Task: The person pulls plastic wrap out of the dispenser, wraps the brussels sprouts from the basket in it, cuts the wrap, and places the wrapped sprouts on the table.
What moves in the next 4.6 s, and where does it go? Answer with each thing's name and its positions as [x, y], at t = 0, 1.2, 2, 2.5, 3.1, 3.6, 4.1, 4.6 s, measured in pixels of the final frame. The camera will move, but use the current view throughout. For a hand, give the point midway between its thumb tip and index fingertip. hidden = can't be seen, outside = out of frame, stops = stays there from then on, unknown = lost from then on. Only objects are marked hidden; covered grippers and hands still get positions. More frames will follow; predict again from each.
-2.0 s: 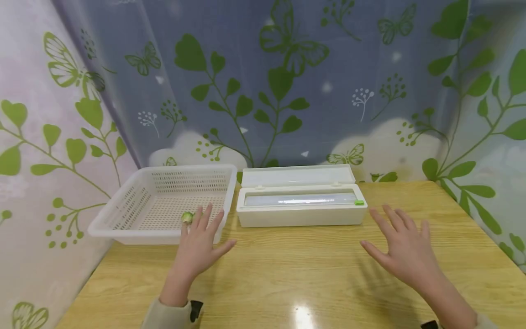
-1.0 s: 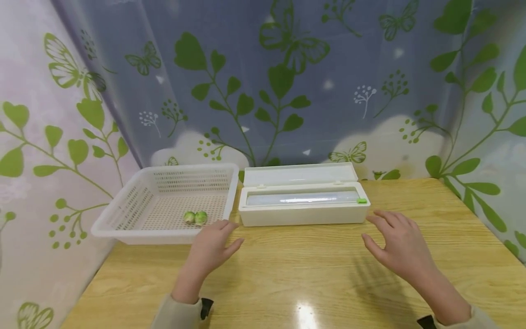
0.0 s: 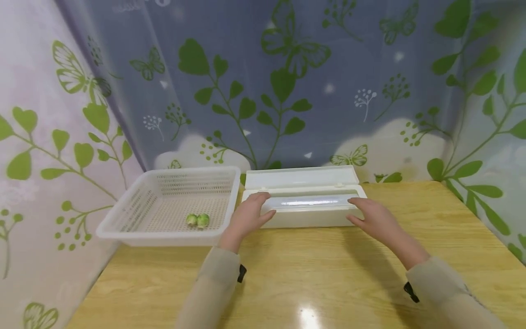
right hand: [343, 208] [337, 206] [339, 209] [340, 202] [340, 196] [341, 197] [343, 198] [344, 193]

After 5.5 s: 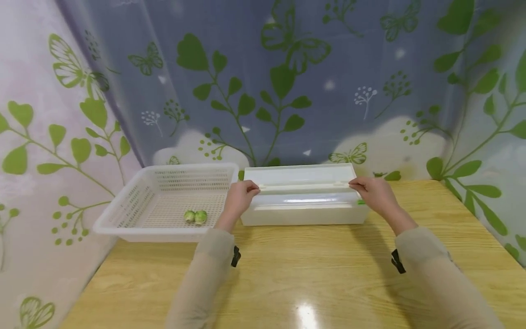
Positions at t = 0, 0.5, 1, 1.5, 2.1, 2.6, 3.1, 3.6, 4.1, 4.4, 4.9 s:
clear plastic wrap: [304, 195] [303, 194] [305, 196] [305, 195] [305, 192] [304, 188] [304, 185] [305, 182] [306, 183] [306, 182] [305, 178]
left hand: [260, 189] [256, 190] [258, 196] [259, 192] [259, 190] [259, 184] [257, 178] [257, 172] [260, 166] [260, 163] [253, 158]
right hand: [345, 184] [347, 185] [351, 192] [352, 187] [348, 183] [351, 177] [351, 170] [352, 164] [350, 162] [349, 162] [362, 155]

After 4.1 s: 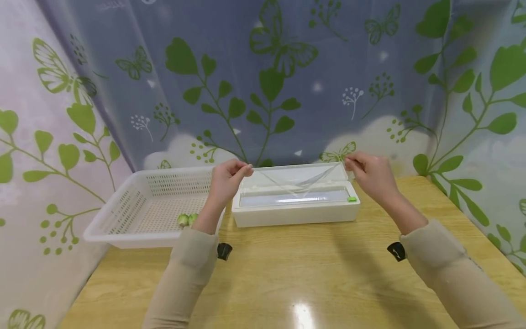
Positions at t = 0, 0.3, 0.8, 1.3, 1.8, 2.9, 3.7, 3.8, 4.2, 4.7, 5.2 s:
clear plastic wrap: [298, 183] [298, 181] [297, 178] [299, 184] [297, 197] [298, 240] [302, 244] [302, 246] stops
left hand: [253, 167] [253, 164] [245, 160] [239, 176] [243, 202] [254, 271] [250, 279] [250, 281] stops
right hand: [340, 161] [339, 161] [351, 154] [362, 165] [357, 197] [347, 260] [359, 278] [360, 281] [358, 285] stops

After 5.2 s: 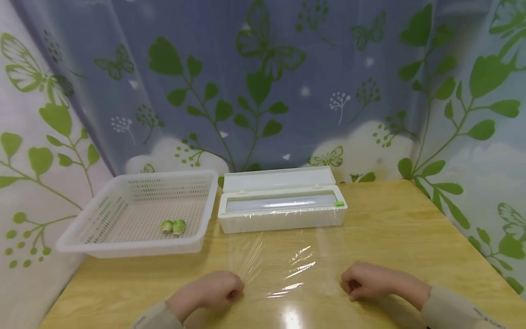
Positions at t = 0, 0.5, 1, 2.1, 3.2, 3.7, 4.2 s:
left hand: [233, 290] [243, 286] [239, 290] [236, 290] stops
right hand: [348, 291] [343, 283] stops

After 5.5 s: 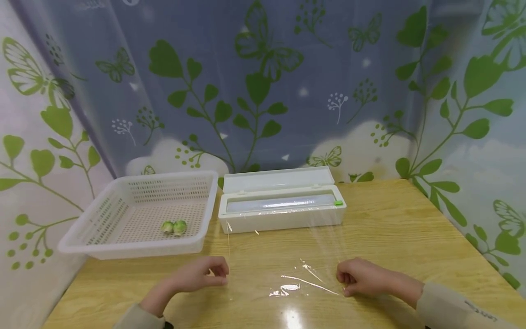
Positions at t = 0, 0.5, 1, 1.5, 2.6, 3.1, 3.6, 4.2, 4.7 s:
left hand: [229, 274] [214, 229] [192, 212] [181, 209] [177, 210] [178, 217] [177, 219] [173, 222] [175, 227]

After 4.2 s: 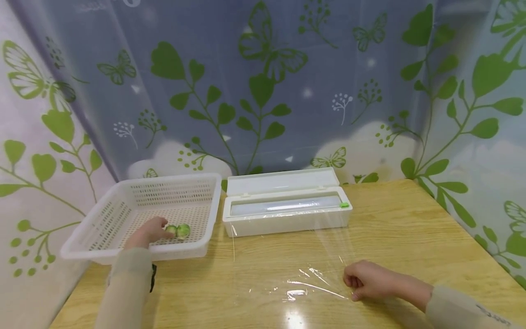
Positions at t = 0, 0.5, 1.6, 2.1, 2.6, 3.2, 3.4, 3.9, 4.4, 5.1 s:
green brussels sprout: [171, 231] [172, 234] [172, 226] [173, 209] [189, 204] [221, 202] [232, 204] [264, 228] [289, 259] [291, 271]
left hand: [176, 226] [178, 230] [175, 224] [179, 207] [197, 201] [222, 199] [234, 202] [266, 225] [289, 254] [291, 263]

